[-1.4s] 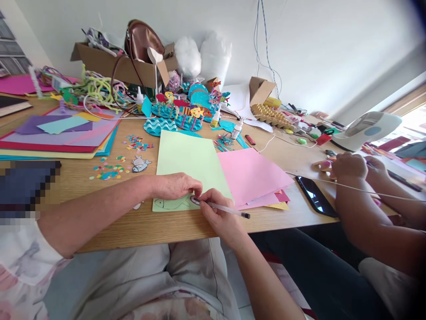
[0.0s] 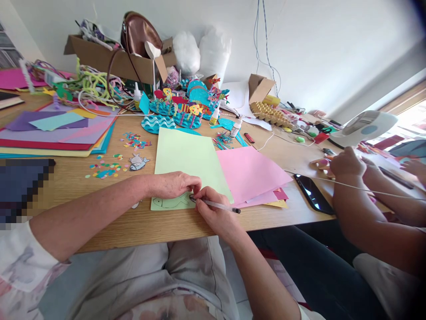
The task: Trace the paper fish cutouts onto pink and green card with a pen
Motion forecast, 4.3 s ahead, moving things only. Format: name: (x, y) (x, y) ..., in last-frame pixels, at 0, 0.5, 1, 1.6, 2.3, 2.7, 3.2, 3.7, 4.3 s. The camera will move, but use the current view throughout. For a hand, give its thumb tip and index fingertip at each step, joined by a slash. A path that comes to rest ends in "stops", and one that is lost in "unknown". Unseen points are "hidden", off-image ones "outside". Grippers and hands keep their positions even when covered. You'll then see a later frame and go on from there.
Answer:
clear pen with black cap: (216, 204) (216, 204) (217, 203) (218, 203) (227, 203) (229, 202) (229, 204) (225, 204) (229, 205)
long grey paper fish cutout: (194, 198) (194, 197) (194, 198) (194, 197) (199, 198) (200, 197) (202, 198) (203, 198) (181, 177)
left hand: (190, 190)/(195, 198) (190, 190)/(195, 197) (191, 190)/(194, 197) (193, 190)/(195, 198) (192, 190)/(197, 197) (191, 190)/(196, 198) (190, 189)/(196, 197) (194, 197)/(204, 195) (168, 180)/(181, 174)
right hand: (199, 200)/(196, 202) (199, 199)/(195, 200) (200, 199)/(197, 201) (201, 201)/(197, 203) (209, 204)/(207, 206) (211, 204)/(209, 206) (217, 198)/(211, 191) (217, 200)/(210, 192) (216, 195)/(212, 187)

